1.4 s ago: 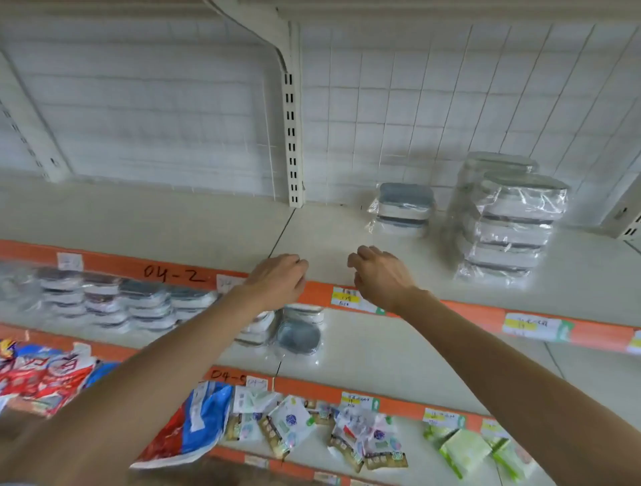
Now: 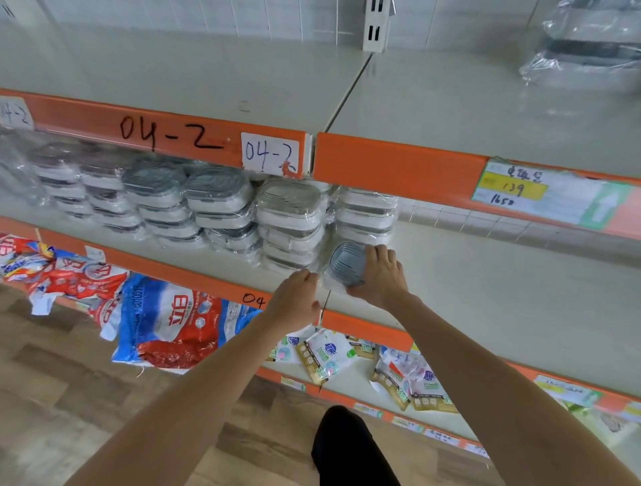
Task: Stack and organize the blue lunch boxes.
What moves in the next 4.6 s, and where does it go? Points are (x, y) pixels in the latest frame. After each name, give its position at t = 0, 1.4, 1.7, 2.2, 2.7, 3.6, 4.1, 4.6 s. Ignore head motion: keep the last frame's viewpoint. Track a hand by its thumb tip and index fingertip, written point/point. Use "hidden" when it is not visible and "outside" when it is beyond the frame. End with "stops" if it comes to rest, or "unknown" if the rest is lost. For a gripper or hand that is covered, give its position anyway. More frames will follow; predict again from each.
blue-lidded lunch box: (349, 264) (363, 351) (335, 297) (555, 101) (542, 95) outside outside outside
blue-lidded lunch box: hidden (298, 320) (218, 267) (395, 82) (402, 59) outside outside outside
left hand: (319, 296)/(319, 274) (287, 357)/(296, 280) (214, 321)/(216, 214) (395, 132)/(381, 50) (422, 16)/(403, 49) (461, 40)/outside outside outside
right hand: (346, 285)/(367, 246) (351, 388)/(389, 321) (318, 354)/(370, 248) (532, 141)/(577, 64) (539, 70)/(539, 82) outside outside outside

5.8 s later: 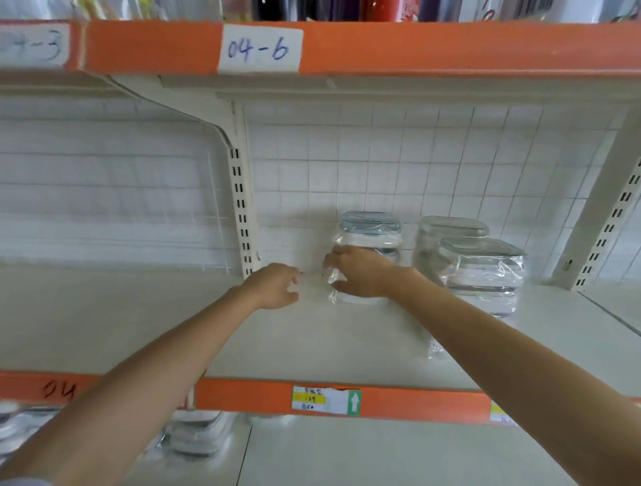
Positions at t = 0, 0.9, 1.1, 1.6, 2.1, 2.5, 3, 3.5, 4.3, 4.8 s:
transparent lunch box: hidden (237, 404) (237, 404) (237, 404) (259, 371) (305, 412) (307, 448) (281, 473) (64, 485) (266, 369)
transparent lunch box: (259, 401) (259, 401) (259, 401) (259, 401) (259, 401) (268, 387) (277, 403) outside outside (103, 361)
left hand: (298, 294)/(296, 282) outside outside/(164, 485) (234, 453)/(232, 428) (260, 406)/(256, 387) (266, 396)/(267, 360) (277, 418)/(277, 378) outside/(239, 457) outside (139, 339)/(124, 329)
right hand: (332, 279)/(322, 261) outside/(211, 476) outside/(237, 468) (274, 442)/(287, 406) (261, 379)/(287, 339) (314, 413)/(334, 384) (311, 460)/(330, 409) outside/(315, 456) outside/(175, 404) (285, 379)/(306, 337)

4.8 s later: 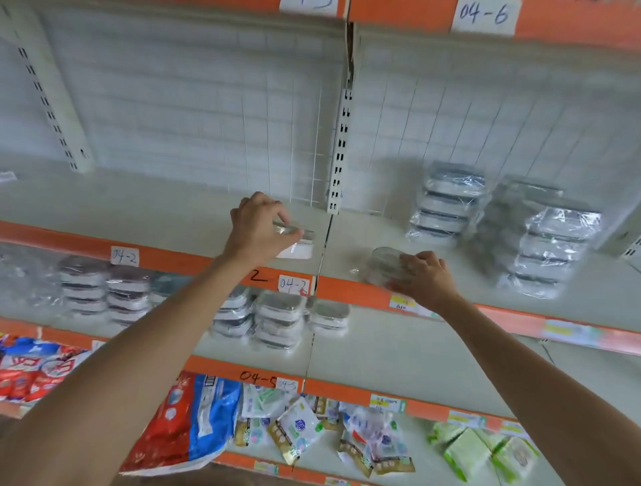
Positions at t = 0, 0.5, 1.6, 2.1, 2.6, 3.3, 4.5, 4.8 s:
transparent lunch box: (389, 269) (390, 250) (407, 262) (453, 268) stops
transparent lunch box: (292, 241) (338, 241) (409, 237) (455, 243) (452, 241) (458, 241) stops
left hand: (300, 234)/(288, 226) (345, 243)/(332, 226) (402, 258)/(391, 215) (446, 264)/(435, 231) (439, 260)/(427, 244) (367, 286)/(363, 276) (310, 355)/(305, 341) (325, 348)/(322, 330)
right hand: (384, 285)/(398, 258) (393, 273)/(394, 240) (427, 249)/(419, 227) (459, 245)/(451, 225) (458, 243)/(457, 228) (402, 288)/(394, 271) (337, 360)/(339, 328) (332, 328)/(340, 298)

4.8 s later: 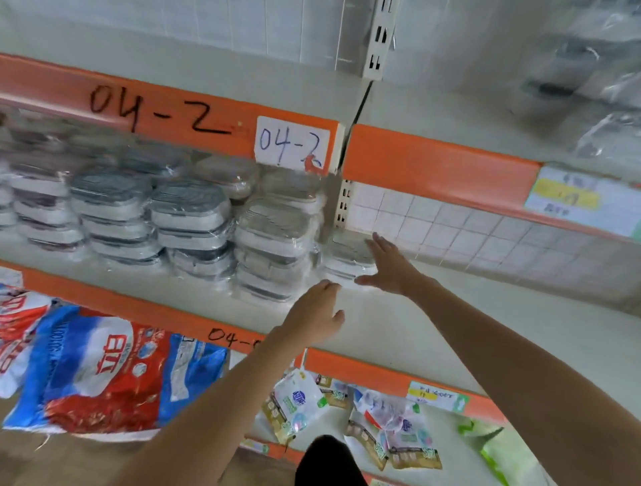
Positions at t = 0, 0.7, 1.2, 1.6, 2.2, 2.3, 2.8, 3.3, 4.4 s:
transparent lunch box: (350, 251) (362, 305) (397, 334) (459, 395) (465, 395) (466, 394) (586, 359) outside outside
transparent lunch box: (346, 276) (353, 334) (358, 322) (365, 321) (378, 347) (374, 355) (426, 276) outside outside
left hand: (342, 306)/(339, 279) (325, 336)/(320, 322) (361, 337)/(358, 315) (371, 348)/(394, 307) (369, 375)/(391, 312) (363, 387)/(390, 318) (420, 361)/(428, 229) outside outside
right hand: (355, 277)/(368, 235) (371, 334)/(374, 293) (400, 365)/(415, 324) (457, 426)/(480, 381) (462, 430)/(490, 382) (462, 428)/(492, 379) (581, 439)/(640, 350) outside outside

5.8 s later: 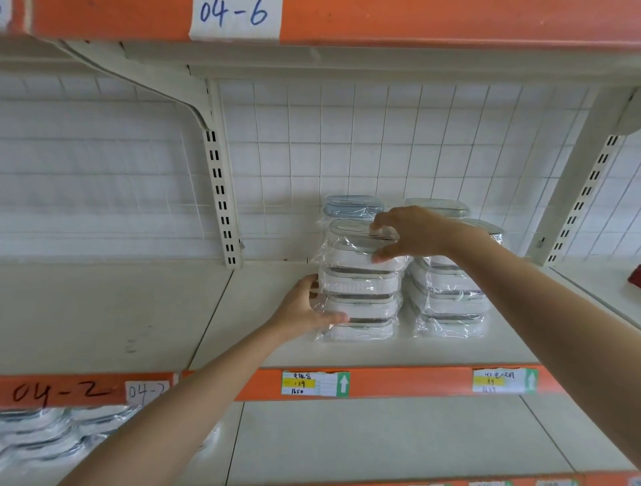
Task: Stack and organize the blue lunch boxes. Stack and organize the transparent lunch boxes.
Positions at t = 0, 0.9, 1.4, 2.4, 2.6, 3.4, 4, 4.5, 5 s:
transparent lunch box: (166, 403) (166, 403) (166, 403) (166, 403) (166, 403) (173, 393) (198, 420) (252, 457) (237, 469)
transparent lunch box: (174, 426) (174, 426) (174, 426) (174, 426) (174, 426) (174, 426) (174, 426) (187, 413) (171, 446)
left hand: (349, 317)/(327, 278) (354, 279)/(317, 233) (310, 292)/(302, 258) outside outside outside/(113, 469) (144, 472)/(142, 434) (176, 433)/(197, 383) (156, 482)/(173, 420)
right hand: (371, 259)/(370, 228) (369, 257)/(362, 223) (328, 265)/(320, 227) outside outside (173, 413)/(208, 365) (192, 454)/(230, 407) outside/(278, 456) outside/(268, 467)

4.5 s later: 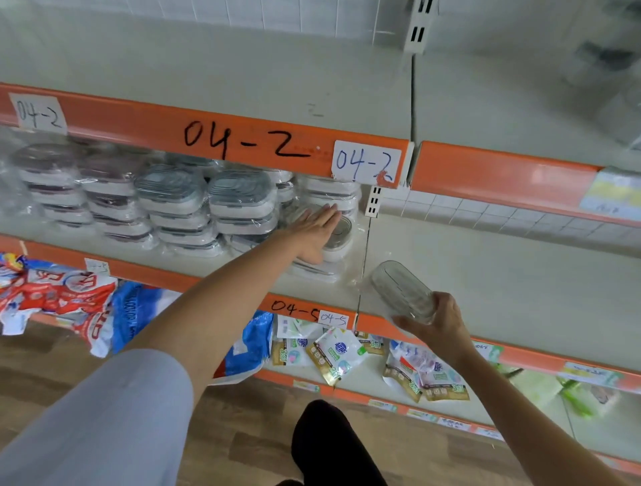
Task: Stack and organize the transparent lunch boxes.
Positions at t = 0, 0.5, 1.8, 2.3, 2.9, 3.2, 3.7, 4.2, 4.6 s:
transparent lunch box: (403, 292) (396, 298) (458, 66) (450, 81) (451, 66) (449, 74) (444, 79) (452, 71) (481, 52)
transparent lunch box: (325, 235) (314, 259) outside outside outside outside outside outside outside
left hand: (316, 252)/(338, 207) (306, 289)/(320, 236) (359, 48)/outside (470, 47)/outside (438, 49)/outside (426, 64)/(393, 9) (423, 78)/(393, 8) (429, 68)/(409, 16) (456, 51)/(440, 28)
right hand: (393, 319)/(424, 299) (386, 328)/(422, 304) (465, 114)/(494, 44) (455, 111)/(504, 23) (486, 34)/outside (454, 18)/outside (509, 42)/outside (462, 49)/outside (498, 38)/outside

